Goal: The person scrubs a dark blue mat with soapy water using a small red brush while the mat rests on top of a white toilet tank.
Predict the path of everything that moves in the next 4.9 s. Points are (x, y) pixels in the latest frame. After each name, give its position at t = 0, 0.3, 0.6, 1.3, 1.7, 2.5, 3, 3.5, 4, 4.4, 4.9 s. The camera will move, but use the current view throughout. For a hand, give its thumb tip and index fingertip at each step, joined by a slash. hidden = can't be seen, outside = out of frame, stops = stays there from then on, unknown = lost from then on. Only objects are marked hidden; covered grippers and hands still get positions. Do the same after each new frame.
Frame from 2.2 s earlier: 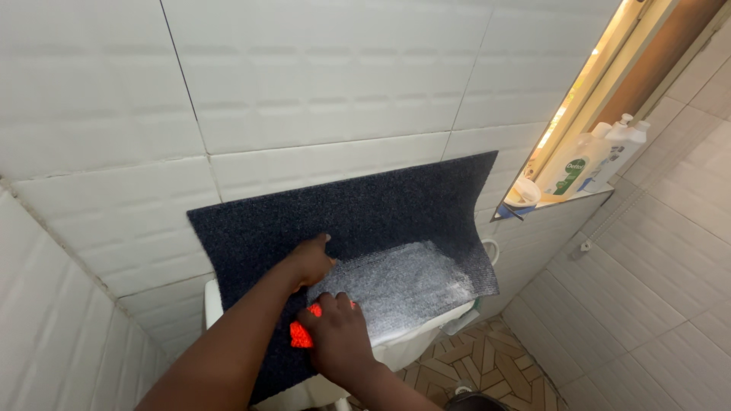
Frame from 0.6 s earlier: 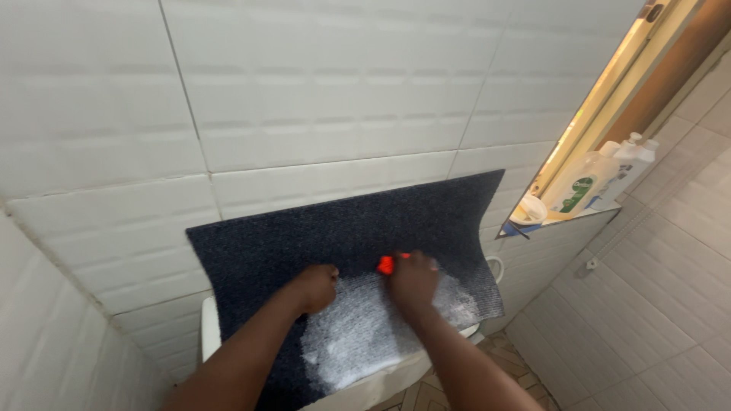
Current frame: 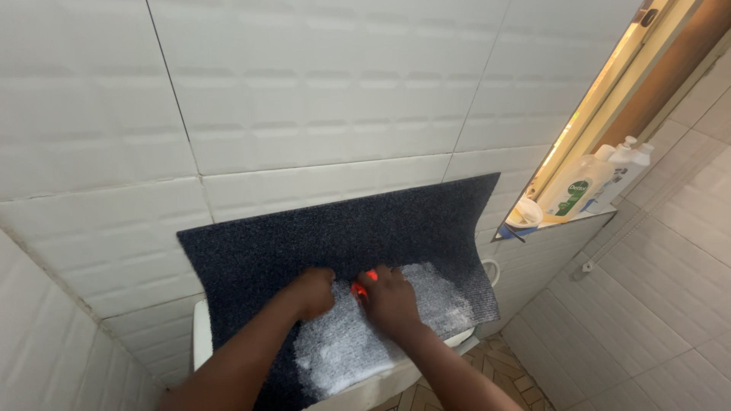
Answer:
small red scrub brush: (367, 283) (361, 282) (369, 296) (416, 308) (416, 255) (393, 266) (358, 301) (366, 293) (380, 314) (388, 308) (321, 323)
left hand: (320, 298)/(331, 276) (320, 301)/(335, 279) (321, 301)/(333, 279) (318, 300)/(335, 279) (325, 288)/(336, 278) (326, 284)/(325, 267) (329, 283)/(324, 267) (322, 286)/(328, 267) (327, 291)/(332, 285) (330, 293)/(337, 286) (297, 318)/(302, 285)
right hand: (359, 295)/(359, 282) (356, 283)/(367, 285) (360, 287)/(373, 293) (393, 297)/(400, 302) (404, 261)/(412, 259) (383, 267)/(391, 262) (340, 311)/(345, 299) (349, 295)/(361, 292) (369, 320)/(374, 307) (369, 309)/(382, 304) (311, 339)/(315, 325)

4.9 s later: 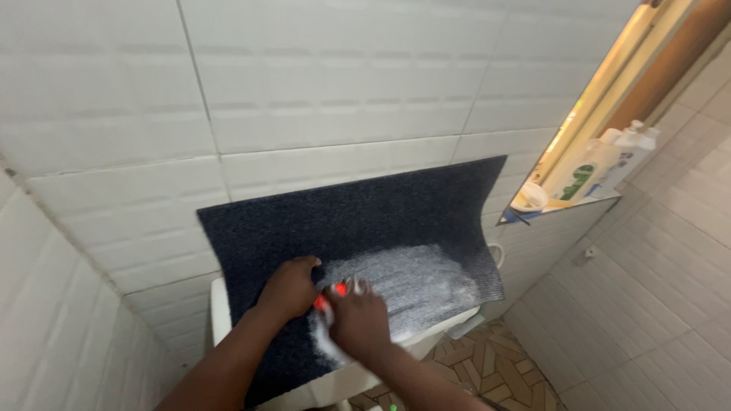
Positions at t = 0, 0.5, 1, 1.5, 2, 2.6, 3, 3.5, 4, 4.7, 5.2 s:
small red scrub brush: (332, 297) (318, 302) (325, 266) (308, 326) (317, 266) (374, 293) (373, 306) (264, 345) (323, 294) (276, 290) (278, 324)
left hand: (309, 292)/(314, 262) (301, 321)/(304, 273) (292, 316)/(306, 277) (295, 317)/(300, 269) (297, 314)/(301, 273) (296, 316)/(298, 274) (269, 310)/(270, 302) (262, 305)/(270, 295) (253, 307)/(267, 295) (247, 293)/(252, 280) (254, 291)/(258, 288)
right hand: (323, 311)/(327, 298) (302, 318)/(315, 300) (324, 277)/(323, 266) (311, 338)/(302, 322) (316, 277)/(311, 265) (360, 303)/(367, 292) (359, 316)/(376, 296) (240, 362)/(248, 343) (312, 302)/(320, 289) (277, 309)/(274, 287) (272, 344)/(273, 327)

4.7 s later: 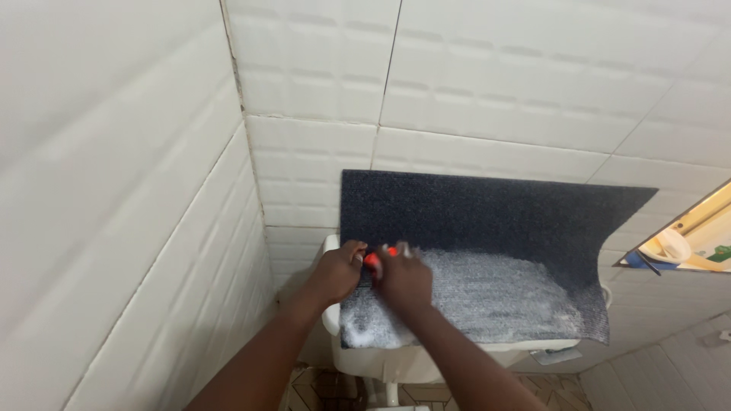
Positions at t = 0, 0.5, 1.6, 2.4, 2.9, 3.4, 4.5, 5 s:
small red scrub brush: (380, 258) (378, 287) (386, 285) (370, 277) (359, 284) (425, 263) (384, 271) (328, 274)
left hand: (358, 252)/(363, 244) (362, 253)/(365, 252) (364, 256)/(368, 253) (362, 254)/(366, 253) (366, 237)/(362, 252) (353, 262)/(356, 251) (333, 247)/(342, 248) (330, 247)/(337, 249)
right hand: (377, 275)/(379, 255) (369, 302)/(373, 289) (376, 301)/(385, 290) (361, 294)/(365, 294) (355, 284)/(365, 289) (414, 257)/(424, 255) (371, 281)/(378, 269) (320, 285)/(324, 279)

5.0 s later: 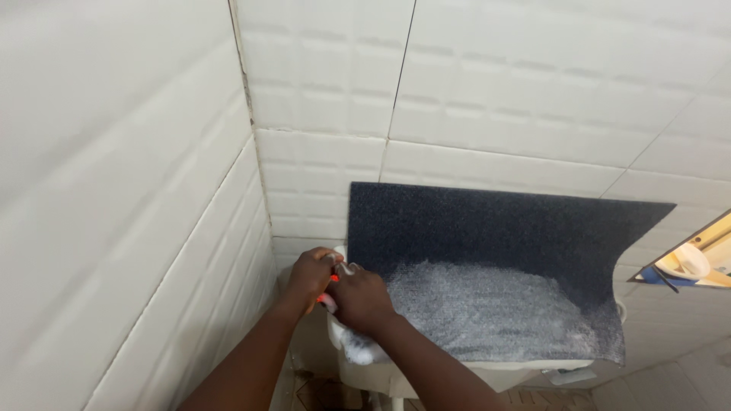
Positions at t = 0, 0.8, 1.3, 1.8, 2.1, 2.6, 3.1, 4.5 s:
small red scrub brush: (331, 287) (342, 272) (387, 252) (394, 255) (402, 246) (373, 255) (398, 257) (365, 273)
left hand: (334, 258)/(341, 259) (320, 256)/(331, 257) (329, 260)/(338, 260) (313, 260)/(314, 253) (324, 261)/(331, 252) (326, 257)/(330, 254) (337, 256)/(347, 255) (351, 249)/(350, 250)
right hand: (323, 298)/(327, 291) (338, 285)/(340, 272) (386, 270)/(392, 258) (388, 266)/(397, 256) (398, 257)/(409, 255) (369, 269)/(381, 258) (390, 262)/(404, 264) (360, 283)/(368, 276)

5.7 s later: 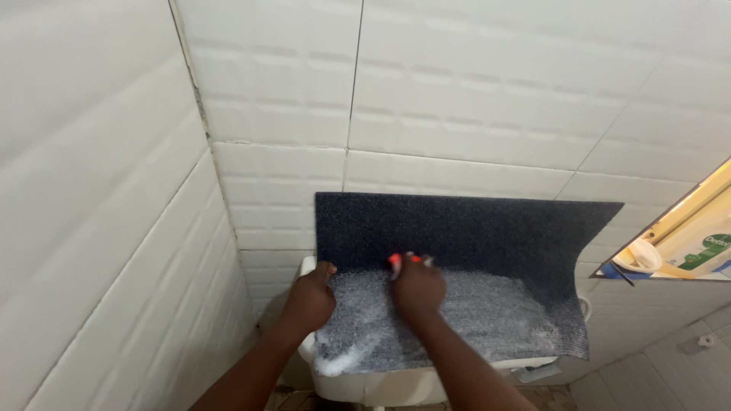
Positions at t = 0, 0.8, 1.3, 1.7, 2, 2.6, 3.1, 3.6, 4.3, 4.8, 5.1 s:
small red scrub brush: (404, 261) (432, 268) (419, 279) (443, 273) (410, 279) (433, 278) (483, 290) (422, 294) (311, 344) (427, 296) (521, 299)
left hand: (324, 285)/(332, 267) (361, 291)/(353, 272) (356, 287)/(350, 279) (365, 281)/(352, 272) (371, 285)/(358, 268) (367, 283)/(359, 268) (350, 281)/(352, 268) (347, 275)/(356, 269) (344, 270)/(355, 270) (349, 273)/(357, 271) (366, 294)/(357, 271)
right hand: (393, 269)/(406, 268) (425, 268)/(434, 268) (408, 284)/(417, 275) (435, 273)/(444, 270) (400, 284)/(409, 274) (424, 279)/(433, 272) (469, 289)/(482, 286) (407, 295)/(423, 290) (307, 360)/(308, 342) (418, 300)/(430, 283) (506, 299)/(523, 289)

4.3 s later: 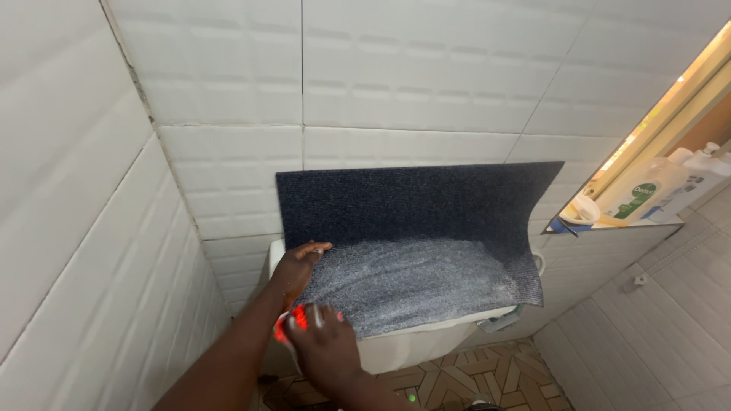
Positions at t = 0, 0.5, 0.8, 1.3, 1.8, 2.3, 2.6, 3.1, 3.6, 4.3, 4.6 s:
small red scrub brush: (292, 324) (403, 266) (490, 259) (410, 267) (485, 249) (393, 251) (473, 238) (380, 250) (445, 237) (454, 238) (466, 239)
left hand: (318, 250)/(330, 248) (324, 251)/(332, 250) (343, 271)/(331, 249) (365, 268)/(346, 246) (382, 266)/(365, 245) (377, 269)/(363, 248) stops
right hand: (289, 340)/(289, 322) (395, 270)/(404, 252) (477, 261)/(491, 250) (404, 275)/(412, 255) (474, 248)/(486, 243) (393, 254)/(400, 239) (464, 236)/(472, 229) (375, 256)/(382, 242) (433, 234)/(450, 240) (451, 238)/(456, 231) (463, 241)/(467, 234)

